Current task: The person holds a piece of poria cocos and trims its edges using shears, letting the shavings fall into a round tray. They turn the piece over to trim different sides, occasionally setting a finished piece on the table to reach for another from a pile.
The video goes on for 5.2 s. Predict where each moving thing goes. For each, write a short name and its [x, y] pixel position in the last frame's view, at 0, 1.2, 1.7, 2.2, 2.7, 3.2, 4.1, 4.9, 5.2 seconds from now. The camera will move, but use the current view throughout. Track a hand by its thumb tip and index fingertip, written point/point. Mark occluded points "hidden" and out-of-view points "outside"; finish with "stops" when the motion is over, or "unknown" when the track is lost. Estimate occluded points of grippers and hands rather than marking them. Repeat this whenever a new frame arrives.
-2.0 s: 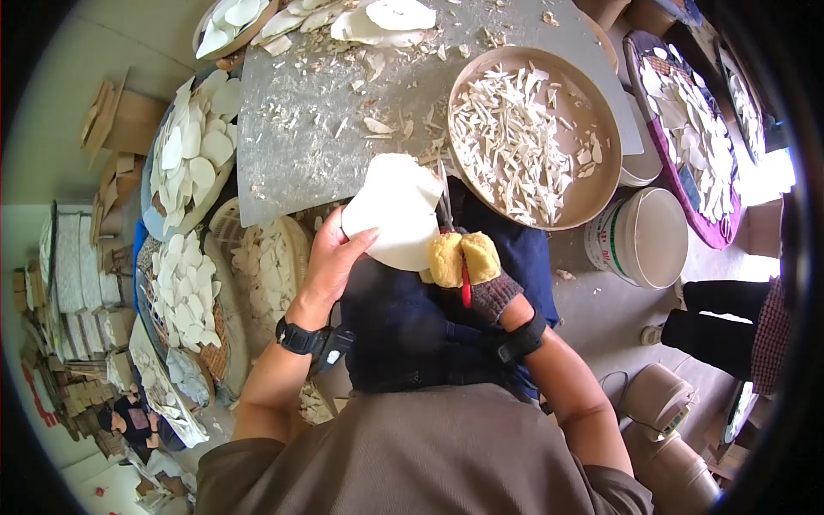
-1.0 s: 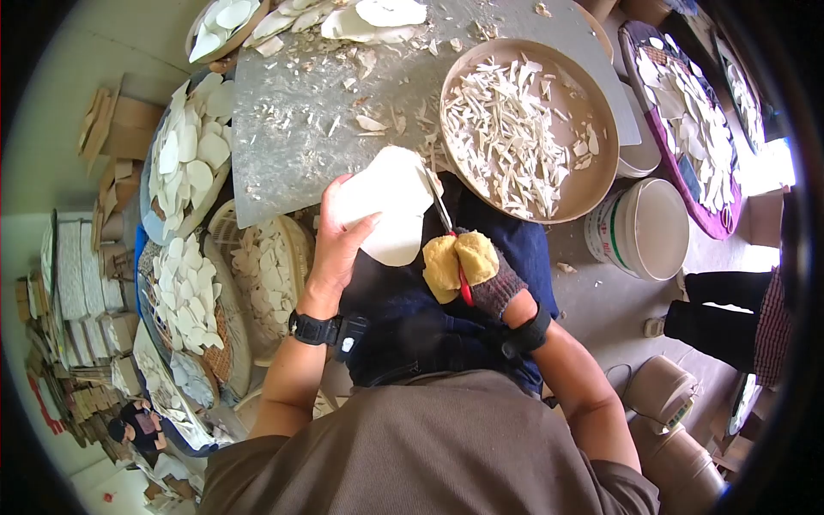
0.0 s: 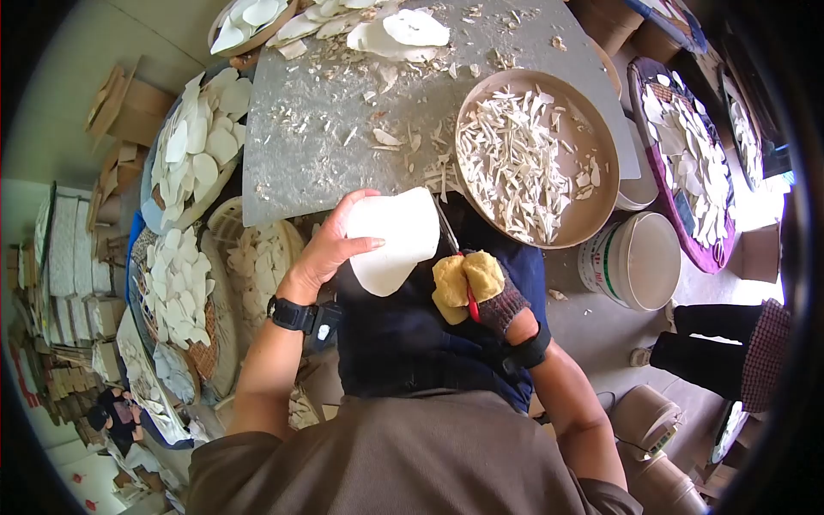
red-handled shears with yellow padding: [458, 254] [465, 266] [479, 260] [479, 262] [478, 254] [477, 249] [482, 265] [480, 272] [480, 264]
smooth white poria slice: [393, 238] [351, 258] hidden hidden hidden hidden hidden hidden hidden
large brown-edged poria slice: hidden hidden hidden hidden hidden hidden [277, 19] [297, 22] [301, 27]
small brownish poria piece: [292, 49] [292, 49] [292, 49] [292, 49] [292, 49] [292, 49] [292, 49] [302, 44] [319, 47]
left hand: [383, 244]/[381, 197] [331, 234]/[338, 209] [256, 165]/[263, 157] [364, 199]/[337, 159] [365, 203]/[338, 159] [364, 202]/[335, 160] [290, 103]/[295, 100] [288, 32]/[289, 38] [302, 36]/[303, 38]
right hand: [457, 271]/[447, 275] [471, 283]/[459, 280] [499, 270]/[479, 264] [501, 271]/[476, 266] [477, 277]/[467, 270] [478, 272]/[470, 266] [501, 269]/[481, 270] [485, 280]/[468, 273] [489, 268]/[472, 260]

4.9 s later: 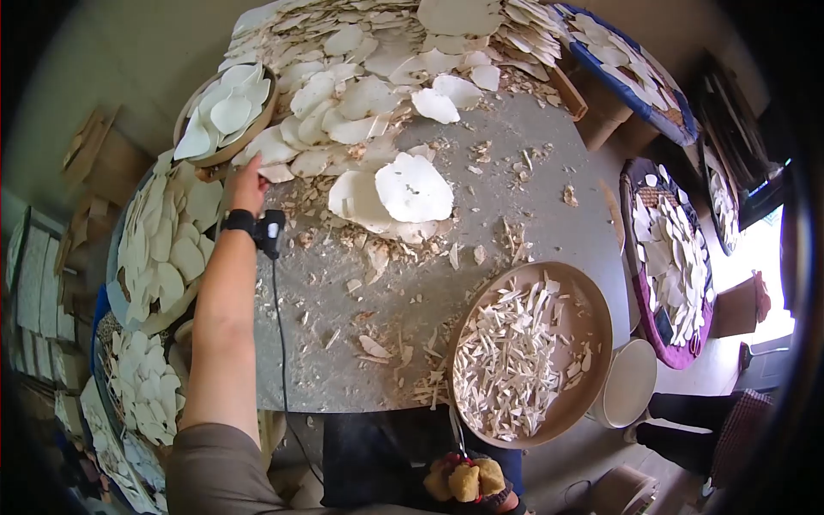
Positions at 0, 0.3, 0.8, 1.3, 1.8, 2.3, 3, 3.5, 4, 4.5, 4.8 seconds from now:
large brown-edged poria slice: [270, 147] [275, 160] [274, 224] [265, 298] [295, 317] [241, 223] [354, 200] stops
small brownish poria piece: [276, 173] [294, 185] [308, 260] [294, 336] [307, 373] [322, 342] [351, 289] [351, 285] [283, 454] outside outside
left hand: [259, 156]/[260, 162] [275, 170]/[276, 169] [278, 255]/[265, 242] [264, 332]/[260, 318] [272, 344]/[276, 321] [254, 286]/[234, 255] [330, 315]/[331, 290] [339, 300]/[320, 265] [278, 468]/[287, 460] outside outside
right hand: [468, 465]/[452, 459] [472, 456]/[456, 452] [456, 473]/[449, 463] [461, 479]/[454, 469] [486, 468]/[465, 465] [483, 470]/[466, 467] [462, 476]/[454, 464] [465, 466]/[455, 457] [475, 480]/[464, 475] [461, 483]/[449, 479] [461, 487]/[449, 482]

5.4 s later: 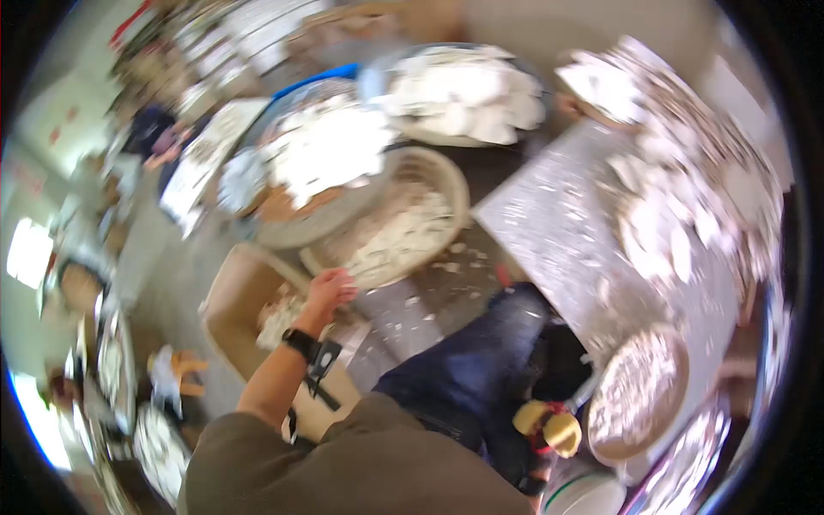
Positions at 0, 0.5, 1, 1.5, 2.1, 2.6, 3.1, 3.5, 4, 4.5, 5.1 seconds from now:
red-handled shears with yellow padding: [566, 409] [564, 431] [553, 433] [562, 434] [563, 423] [564, 415] [562, 411] [565, 416] [573, 419] [569, 417] [566, 416]
left hand: [344, 274]/[345, 268] [687, 295]/[687, 294] [708, 359]/[720, 356] [703, 342]/[705, 340] [680, 345]/[692, 347] [637, 322]/[651, 323] [587, 325]/[610, 323] [570, 272]/[591, 255] [587, 314]/[603, 304] [613, 309]/[619, 307] [612, 303]/[608, 306]
right hand: [544, 415]/[540, 406] [558, 436]/[556, 425] [551, 429]/[550, 428] [567, 438]/[560, 429] [571, 427]/[572, 416] [557, 427]/[562, 415] [549, 422]/[549, 412] [558, 428]/[554, 414] [563, 431]/[558, 417] [560, 427]/[556, 414] [558, 426]/[554, 412]

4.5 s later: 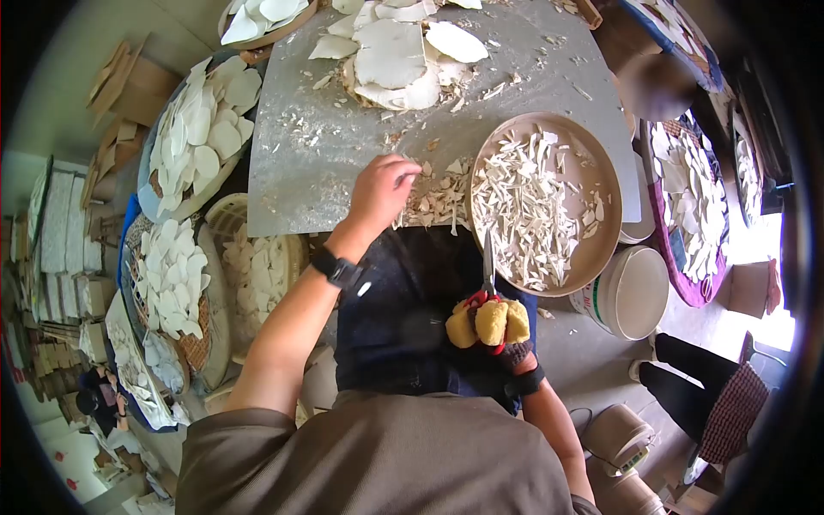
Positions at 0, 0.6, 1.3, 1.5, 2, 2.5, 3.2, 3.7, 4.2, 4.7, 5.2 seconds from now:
red-handled shears with yellow padding: [489, 294] [489, 292] [490, 291] [489, 291] [434, 286] [435, 292] [482, 326] [496, 298] [500, 298] [500, 298] [489, 297]
small white poria chip: hidden [406, 173] [412, 173] [414, 173] [385, 220] [412, 245] hidden hidden hidden hidden hidden
left hand: [412, 177]/[416, 168] [403, 175]/[407, 177] [446, 167]/[442, 161] [417, 179]/[418, 169] [376, 221]/[378, 216] [407, 244]/[407, 243] [437, 212]/[441, 203] [456, 225]/[463, 216] [485, 97]/[490, 92] [500, 102]/[516, 82] [416, 202]/[432, 170]
right hand: [489, 313]/[476, 301] [489, 310]/[475, 299] [486, 315]/[473, 303] [485, 310]/[473, 299] [446, 294]/[432, 298] [428, 329]/[427, 311] [479, 333]/[475, 326] [490, 313]/[478, 305] [494, 318]/[480, 309] [496, 323]/[484, 316] [488, 321]/[482, 305]

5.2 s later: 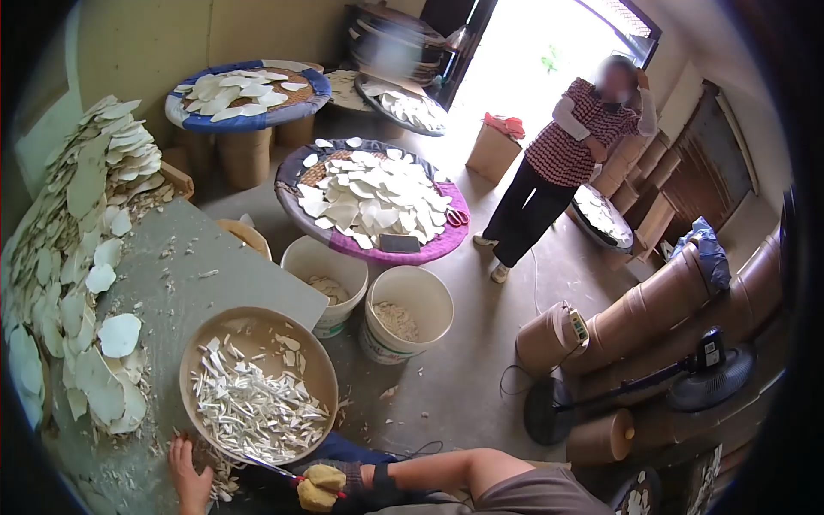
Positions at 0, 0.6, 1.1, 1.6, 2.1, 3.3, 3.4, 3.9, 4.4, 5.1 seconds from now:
red-handled shears with yellow padding: [296, 479] [289, 479] [293, 474] [287, 477] [284, 472] [275, 500] [279, 503] [276, 492] [271, 497] [279, 505]
large brown-edged poria slice: [100, 384] [100, 384] [100, 384] [100, 384] [100, 384] [100, 384] [100, 384] [98, 384] [103, 463] [149, 475]
narrow white poria chip: hidden [88, 448] [90, 436] [136, 495] outside hidden hidden hidden hidden hidden
left hand: [205, 470]/[188, 445] [152, 465]/[150, 454] [98, 440]/[90, 430] [145, 489]/[146, 479] [212, 508]/[213, 498] unknown
right hand: [314, 491]/[301, 486] [298, 491]/[293, 493] [300, 489]/[293, 490] [295, 488]/[288, 489] [314, 496]/[296, 486] outside/[285, 509] outside/[285, 508] [291, 504]/[282, 498] [286, 508]/[278, 504] [289, 514]/[278, 510]

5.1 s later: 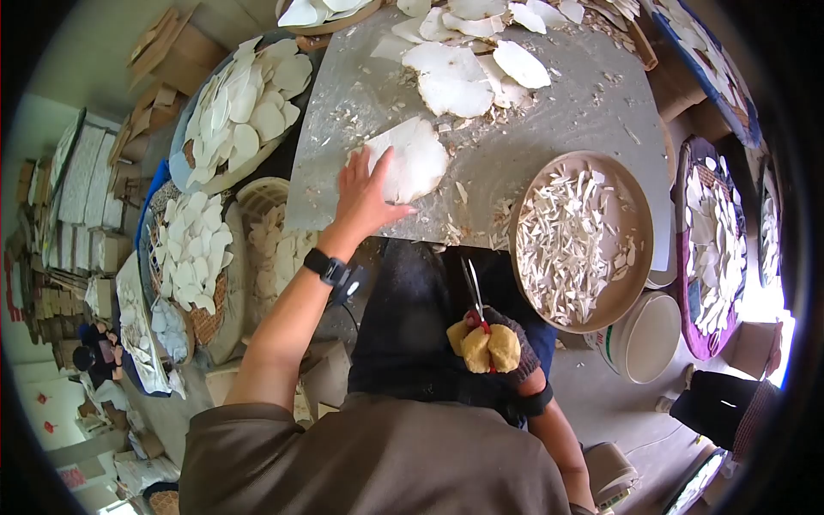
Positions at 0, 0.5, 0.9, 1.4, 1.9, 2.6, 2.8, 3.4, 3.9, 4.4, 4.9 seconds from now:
red-handled shears with yellow padding: [482, 321] [482, 333] [495, 325] [544, 305] [569, 328] [541, 302] [544, 299] [554, 305] [491, 300] [481, 306] [479, 309]
large brown-edged poria slice: [407, 160] [371, 118] [429, 187] [484, 277] [512, 292] [493, 310] [498, 305] [452, 238] [425, 232] stops
left hand: [404, 204]/[392, 157] [347, 146]/[346, 145] [401, 218]/[393, 188] [448, 307]/[436, 253] [478, 312]/[473, 268] [467, 316]/[455, 269] [471, 330]/[460, 282] [426, 283]/[410, 242] [412, 271]/[392, 233] [404, 261]/[387, 220] [399, 256]/[399, 228]
right hand: [477, 336]/[472, 321] [478, 358]/[478, 338] [492, 342]/[487, 333] [513, 345]/[522, 311] [571, 348]/[556, 347] [551, 316]/[537, 300] [551, 312]/[533, 292] [520, 347]/[530, 319] [511, 309]/[490, 309] [477, 332]/[473, 325] [480, 330]/[474, 323]

